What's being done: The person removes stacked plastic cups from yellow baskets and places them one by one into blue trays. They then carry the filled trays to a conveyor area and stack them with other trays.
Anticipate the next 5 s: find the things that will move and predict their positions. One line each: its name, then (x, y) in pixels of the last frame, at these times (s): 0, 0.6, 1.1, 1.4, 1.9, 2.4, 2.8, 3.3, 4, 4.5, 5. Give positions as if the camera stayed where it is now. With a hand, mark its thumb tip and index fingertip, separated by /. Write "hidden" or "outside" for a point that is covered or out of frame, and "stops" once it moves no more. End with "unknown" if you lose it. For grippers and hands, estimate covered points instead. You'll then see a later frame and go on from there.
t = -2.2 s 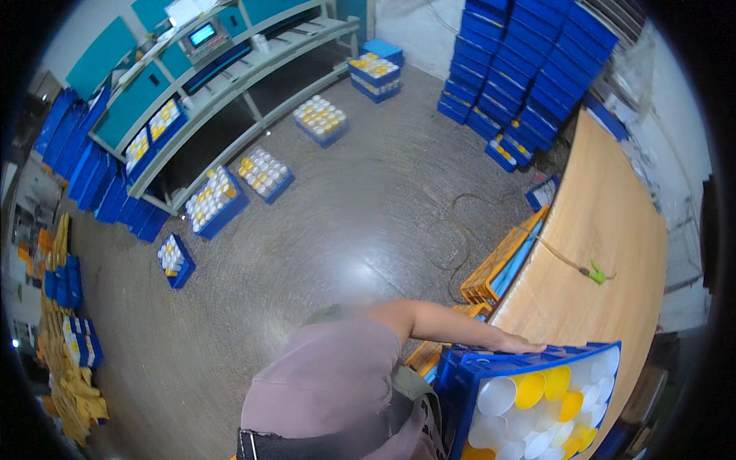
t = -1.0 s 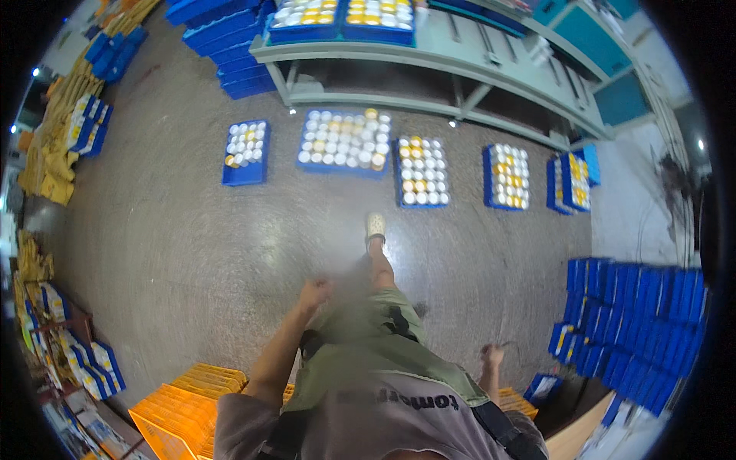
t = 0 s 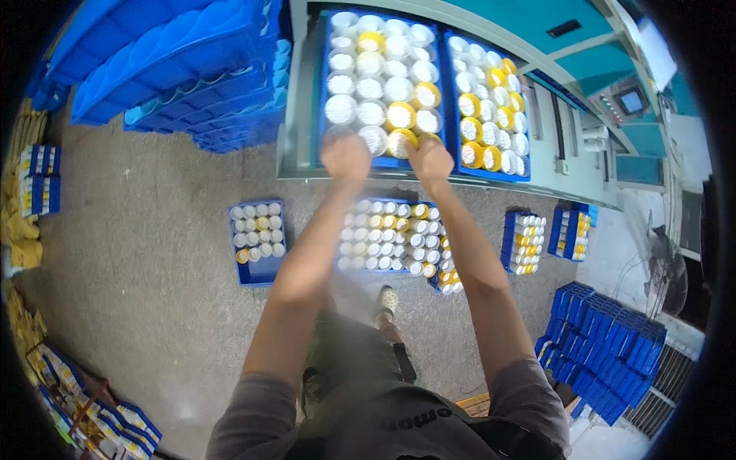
pair of white cups: (358, 140) (316, 273) (254, 273) (254, 269) stops
pair of yellow cups: (414, 144) (376, 253) (277, 272) (274, 262) stops
pair of yellow cups: (481, 156) (481, 156) hidden hidden hidden (472, 145) (430, 203) (366, 284) (263, 283) (254, 277) (256, 276)
pair of white cups: (514, 163) (514, 163) hidden hidden hidden (505, 160) (481, 209) (437, 283) (278, 284) (275, 276) (278, 275)
left hand: (359, 141)/(351, 140) (317, 267)/(310, 274) (255, 275)/(253, 279) (255, 267)/(253, 270) (304, 251)/(303, 248) (486, 149)/(476, 147) (482, 140)/(477, 138) (364, 288)/(355, 292) (261, 284)/(259, 288) (254, 280)/(251, 283) (290, 306)/(286, 303)
right hand: (409, 142)/(420, 144) (389, 245)/(399, 253) (282, 273)/(287, 271) (277, 261)/(282, 264) (361, 260)/(362, 258) (511, 154)/(518, 158) (519, 154)/(523, 156) (455, 284)/(459, 286) (294, 286)/(298, 287) (280, 279)/(284, 276) (352, 287)/(354, 284)

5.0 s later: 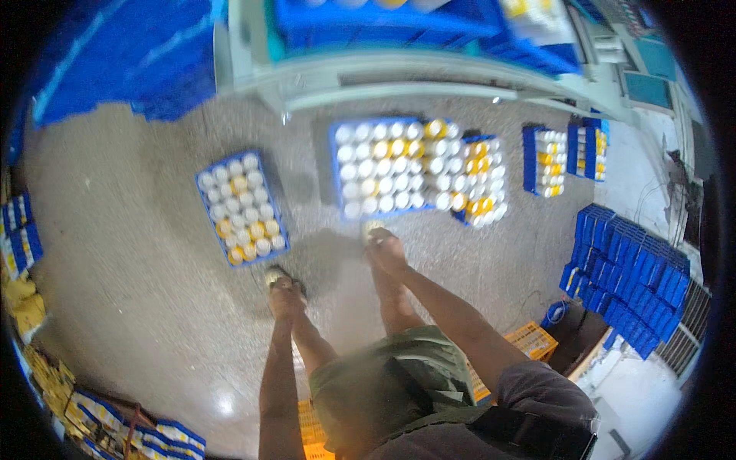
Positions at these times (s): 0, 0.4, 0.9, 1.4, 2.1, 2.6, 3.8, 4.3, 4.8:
bunch of mostly white cups: outside outside outside outside (407, 218) (386, 191) stops
bunch of three white cups and one yellow cup: hidden outside outside outside outside outside outside outside (387, 85)
bunch of four white cups: hidden outside outside outside outside outside outside outside (530, 122)
left hand: (294, 280)/(287, 277) (344, 6)/outside outside outside (397, 242)/(401, 211) (371, 214)/(371, 185) outside outside (325, 116)/(347, 76)
right hand: (369, 239)/(369, 234) (447, 36)/(454, 11) outside outside (429, 235)/(420, 210) (413, 201)/(408, 181) (497, 47)/(500, 27) outside (558, 138)/(551, 117)

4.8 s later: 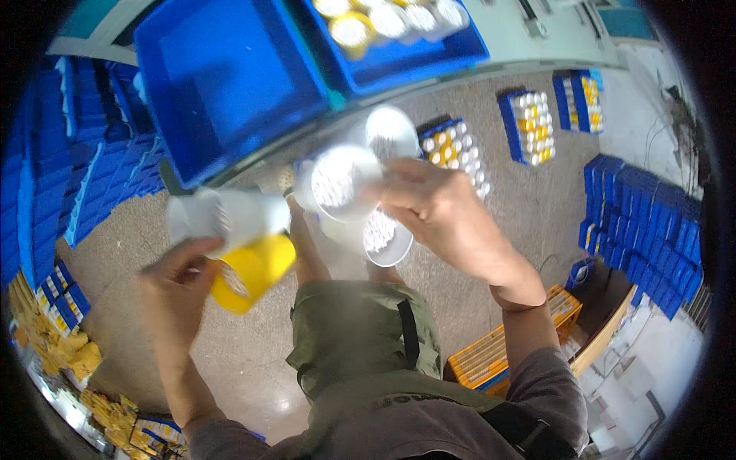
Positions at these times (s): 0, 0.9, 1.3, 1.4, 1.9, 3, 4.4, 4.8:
bunch of three white cups and one yellow cup: (230, 239) (327, 166) (334, 166) (334, 166) (334, 166) hidden hidden hidden
bunch of four white cups: (362, 190) (363, 155) (364, 155) (364, 155) (364, 155) hidden hidden hidden
large blue crate full of cups: (359, 183) (359, 183) (359, 183) (359, 183) (362, 186) (376, 250) (385, 295) (385, 295)
left hand: (214, 262)/(214, 238) (328, 173)/(328, 166) (306, 197)/(300, 192) (297, 209)/(295, 208) (309, 219)/(305, 214) (325, 284)/(329, 285) (232, 305)/(234, 301) (221, 328)/(227, 332)
right hand: (387, 199)/(368, 187) (363, 161)/(362, 163) (412, 201)/(413, 202) (421, 223)/(420, 224) (384, 207)/(387, 205) (399, 277)/(401, 272) (309, 270)/(312, 257) unknown

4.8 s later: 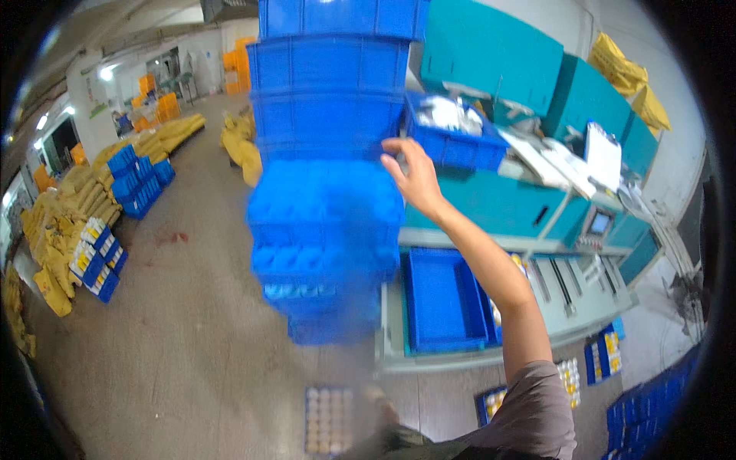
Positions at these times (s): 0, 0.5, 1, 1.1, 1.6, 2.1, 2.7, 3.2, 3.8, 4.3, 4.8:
large empty blue crate: hidden (334, 16) (324, 13) (306, 25) (193, 426) (333, 448) (422, 423) (417, 418) (425, 417) stops
bunch of white and yellow cups: (509, 294) (509, 294) (509, 294) (509, 294) (509, 294) (509, 294) (509, 294) (499, 298) (487, 304) (482, 312) (523, 319)
left hand: (272, 454)/(276, 459) (276, 428)/(280, 433) (240, 409)/(237, 412) (200, 376)/(197, 370) (267, 446)/(261, 440) outside (350, 433)/(345, 431) (380, 455)/(373, 450) (490, 310)/(495, 289) (489, 303)/(489, 296) (534, 324)/(535, 309)
right hand: (386, 158)/(390, 145) (390, 8)/outside (383, 17)/outside (378, 30)/outside outside outside (454, 432)/(456, 424) (445, 445)/(445, 440) (514, 308)/(517, 291) (501, 310)/(500, 296) (549, 328)/(550, 307)

